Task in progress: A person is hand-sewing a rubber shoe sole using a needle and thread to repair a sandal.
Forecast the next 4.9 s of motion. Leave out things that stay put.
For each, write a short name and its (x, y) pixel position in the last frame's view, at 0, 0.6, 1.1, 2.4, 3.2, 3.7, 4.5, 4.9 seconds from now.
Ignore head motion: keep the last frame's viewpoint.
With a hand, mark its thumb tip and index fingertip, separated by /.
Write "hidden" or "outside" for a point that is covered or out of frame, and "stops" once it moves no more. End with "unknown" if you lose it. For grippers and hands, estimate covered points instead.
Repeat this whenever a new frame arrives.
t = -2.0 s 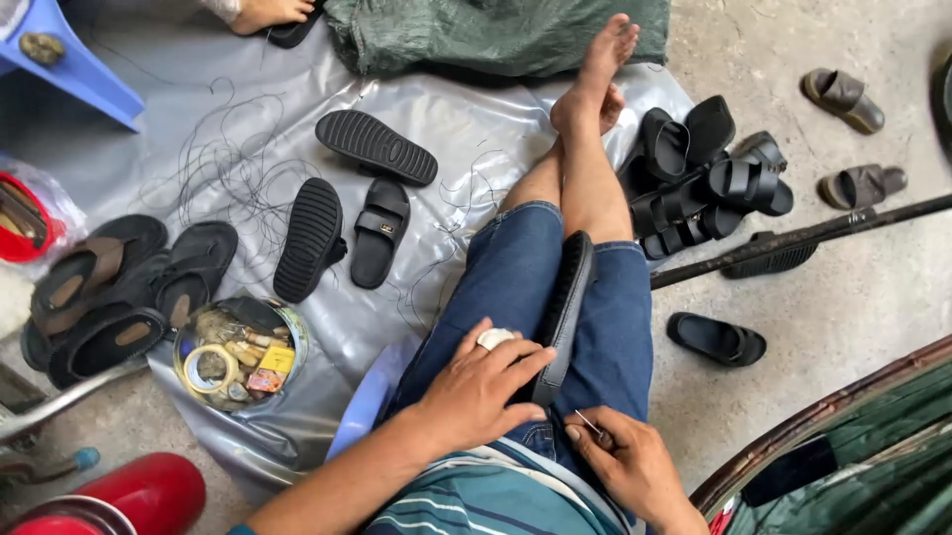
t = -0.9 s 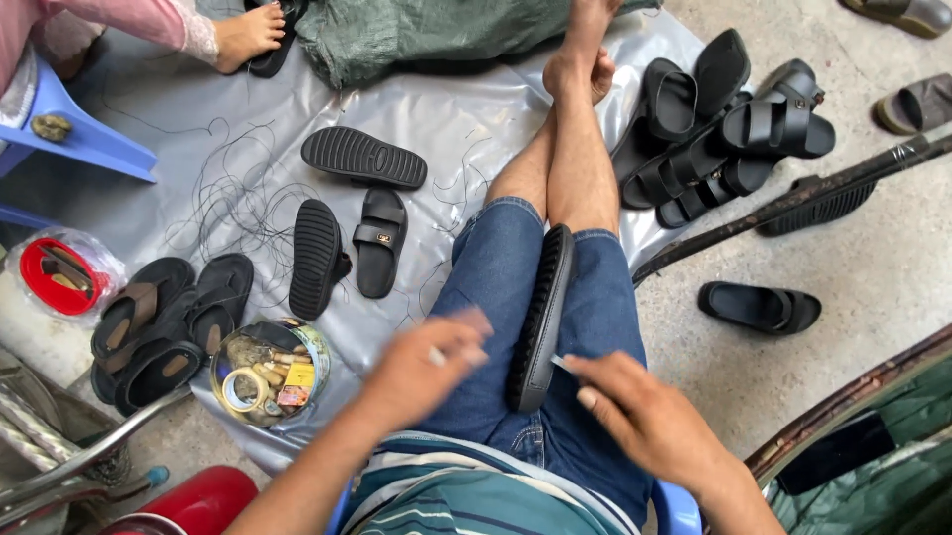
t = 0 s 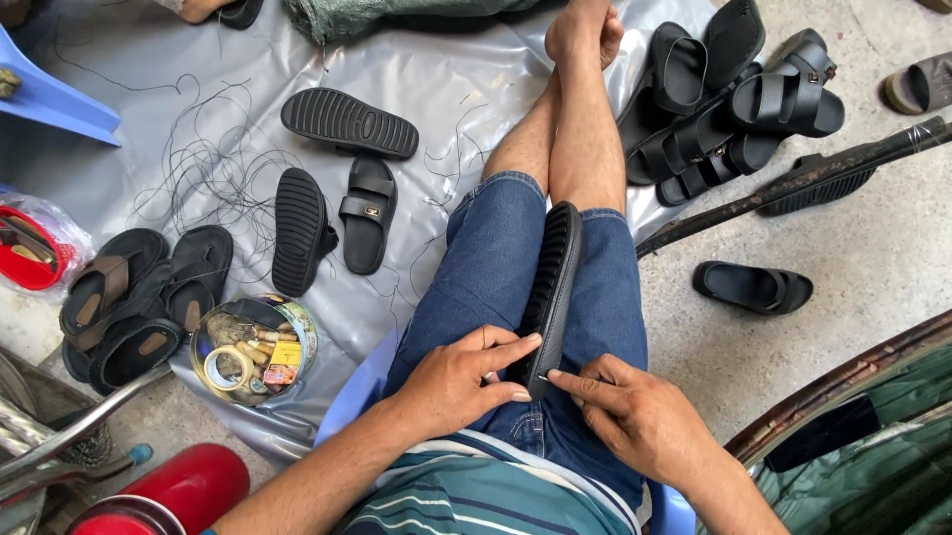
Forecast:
sewing awl with metal needle: (549, 379) (559, 377) (557, 379) (566, 402) (544, 379) (542, 378) (667, 446) (595, 385)
left hand: (523, 396)/(540, 340) (541, 396)/(553, 342) (539, 395)/(550, 343) (514, 451)/(528, 430) (447, 339)/(474, 333) (508, 391)/(524, 367) (408, 305)/(430, 261) (178, 280)/(212, 274)
right hand: (587, 406)/(550, 375) (589, 415)/(561, 374) (581, 399)/(558, 378) (605, 402)/(586, 397) (539, 419)/(540, 370) (549, 408)/(545, 373) (617, 463)/(619, 446) (578, 399)/(574, 392)

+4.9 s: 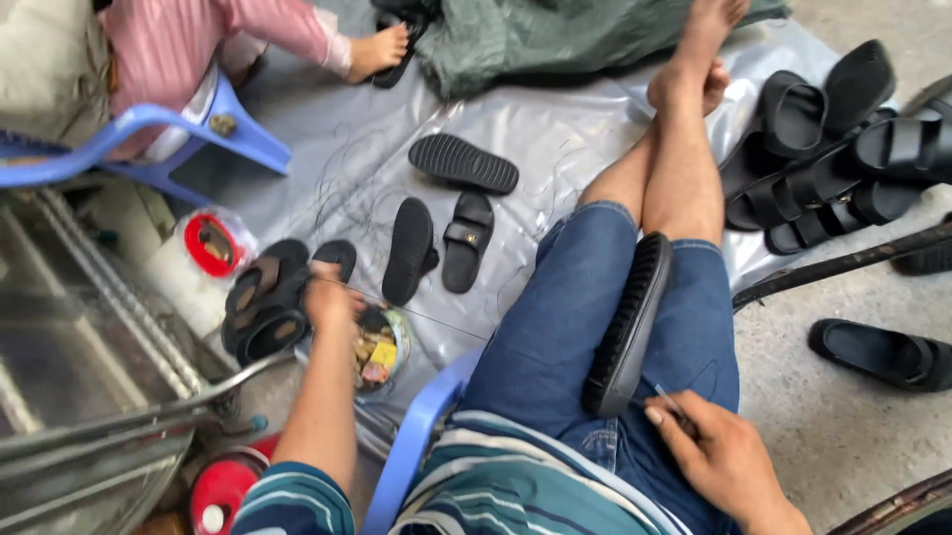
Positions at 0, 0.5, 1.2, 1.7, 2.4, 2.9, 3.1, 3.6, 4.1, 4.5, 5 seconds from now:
black rubber sandal: (628, 324) (628, 324) (631, 321) (632, 328) (633, 337) (630, 344) (629, 341) stops
sewing awl with metal needle: (674, 407) (697, 419) (674, 422) (655, 425) (634, 435) (717, 183) (727, 150) (858, 330) (659, 418) (649, 410) (618, 405)
black sewing thread: (461, 330) hidden hidden hidden hidden (688, 235) (698, 212) hidden hidden hidden hidden
left hand: (321, 271)/(343, 271) (6, 178)/(34, 171) (606, 423)/(619, 334) (628, 425)/(640, 350) (607, 439)/(628, 366) (612, 440)/(617, 357) (610, 439)/(615, 355) (543, 393)/(559, 391) (587, 429)/(601, 388) (598, 426)/(597, 400) (598, 425)/(595, 401)

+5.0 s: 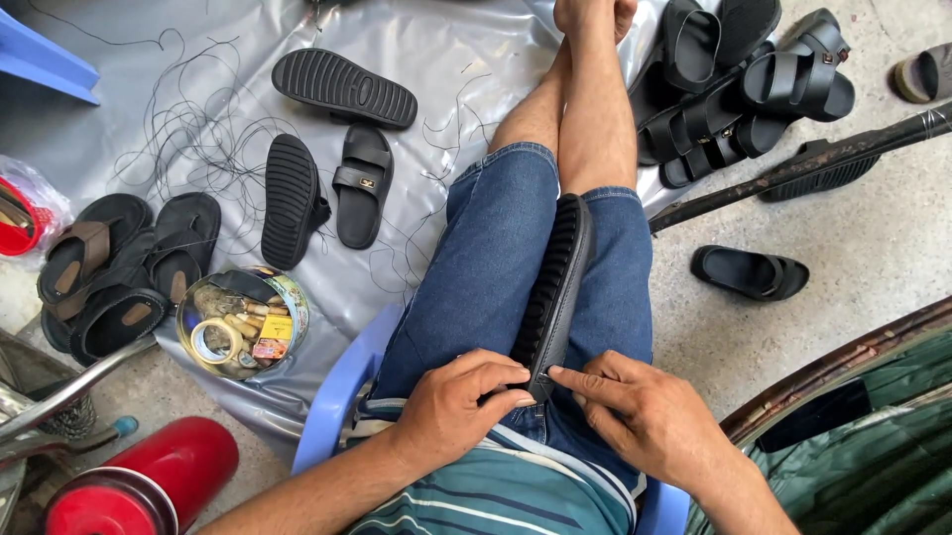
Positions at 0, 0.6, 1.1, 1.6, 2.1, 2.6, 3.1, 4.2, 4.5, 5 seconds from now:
sewing awl with metal needle: (549, 373) (549, 373) (547, 374) (559, 374) (557, 375) (556, 369) (556, 377) hidden hidden (578, 412)
left hand: (531, 400)/(526, 374) (532, 398)/(526, 376) (532, 400)/(529, 380) (514, 395)/(540, 382) (531, 380)/(551, 375) (508, 382)/(559, 338) (517, 375)/(565, 357) (535, 405)/(537, 400) stops
right hand: (588, 404)/(550, 371) (590, 409)/(550, 369) (578, 397)/(550, 372) (579, 397)/(565, 378) (578, 403)/(559, 373) (575, 404)/(559, 370) (599, 430)/(569, 377) (672, 404)/(666, 403) (738, 373)/(721, 340) (559, 420)/(561, 420)

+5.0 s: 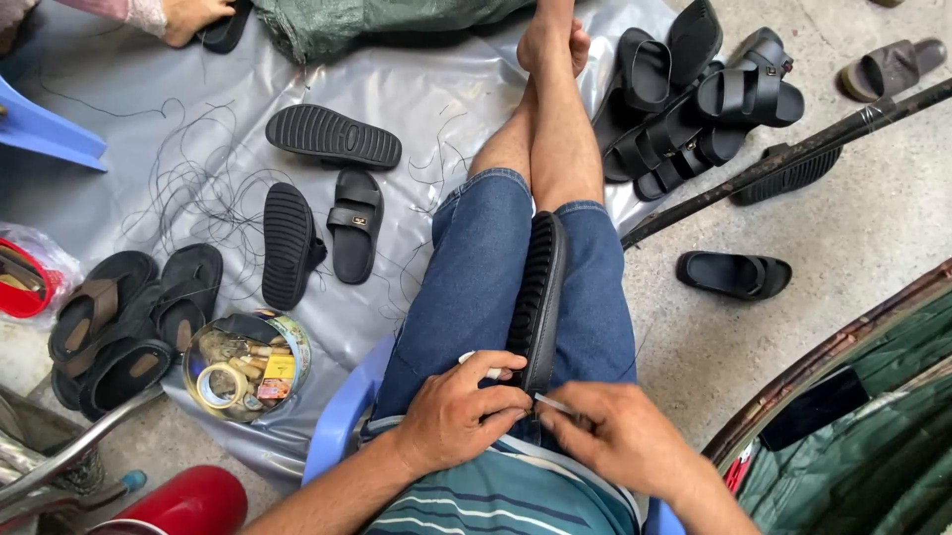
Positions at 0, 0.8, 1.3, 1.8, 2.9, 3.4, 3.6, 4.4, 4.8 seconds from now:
sewing awl with metal needle: (562, 407) (576, 360) (568, 370) (562, 374) (538, 368) (541, 365) (553, 369) (551, 372) (586, 366)
left hand: (521, 407)/(524, 403) (491, 482)/(507, 471) (488, 390)/(525, 356) (474, 367)/(468, 339) (522, 394)/(519, 368) (535, 396)/(533, 375) (529, 397)/(538, 378) (505, 383)/(554, 360) (545, 398)/(553, 349)
right hand: (545, 416)/(548, 417) (549, 358)/(546, 350) (554, 366)/(551, 360) (581, 399)/(550, 363) (568, 395)/(541, 365) (562, 375)/(549, 371) (570, 384)/(559, 371) (574, 399)/(551, 367) (633, 405)/(590, 359)

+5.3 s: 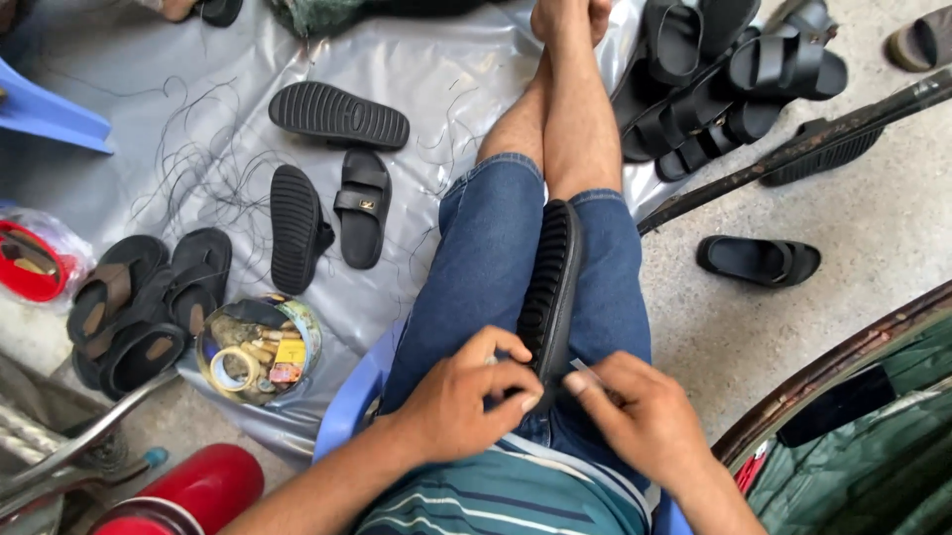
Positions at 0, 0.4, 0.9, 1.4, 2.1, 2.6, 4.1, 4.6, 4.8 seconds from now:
sewing awl with metal needle: (592, 376) (587, 366) (580, 354) (590, 360) (555, 358) (552, 358) (558, 368) (601, 365) (600, 373)
left hand: (528, 394)/(534, 391) (515, 404)/(523, 399) (501, 459)/(518, 478) (496, 383)/(534, 351) (536, 394)/(528, 360) (535, 392)/(534, 362) (523, 386)/(545, 357) (568, 397)/(577, 354) (561, 377)/(565, 371)
right hand: (566, 385)/(573, 394) (842, 317)/(832, 315) (563, 357)/(563, 353) (567, 369)/(563, 358) (596, 381)/(553, 353) (593, 386)/(554, 353) (576, 399)/(558, 366) (643, 417)/(607, 361) (596, 400)/(593, 355)

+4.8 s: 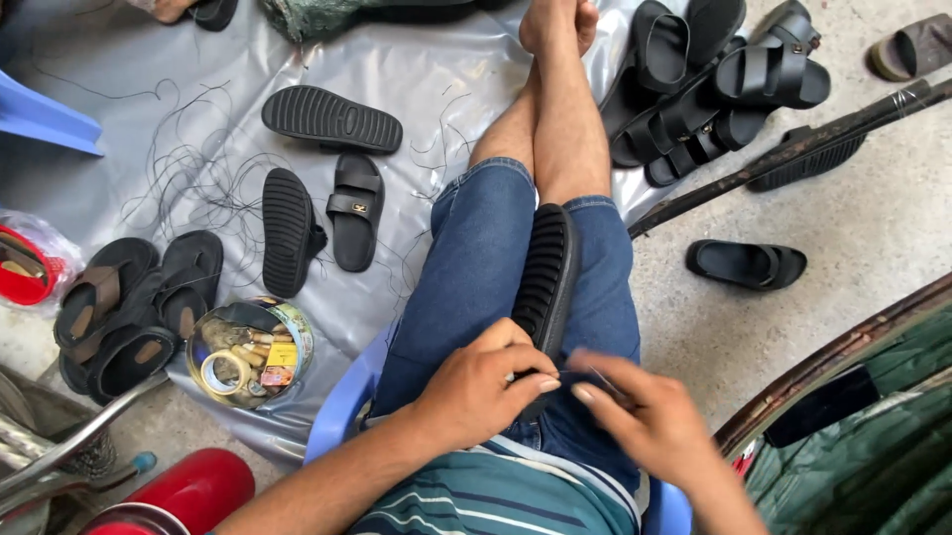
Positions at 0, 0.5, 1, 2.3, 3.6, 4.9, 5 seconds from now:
sewing awl with metal needle: (589, 377) (589, 379) (590, 381) (552, 368) (546, 358) stops
left hand: (550, 382)/(554, 376) (520, 411)/(527, 407) (485, 389)/(494, 376) (531, 407)/(533, 365) (536, 401)/(540, 369) (504, 359)/(523, 326) (514, 370)/(534, 340)
right hand: (586, 405)/(582, 360) (641, 389)/(645, 392) (565, 384)/(563, 374) (598, 395)/(553, 364) (566, 373)/(559, 367) (569, 393)/(548, 361) (567, 394)/(548, 360)

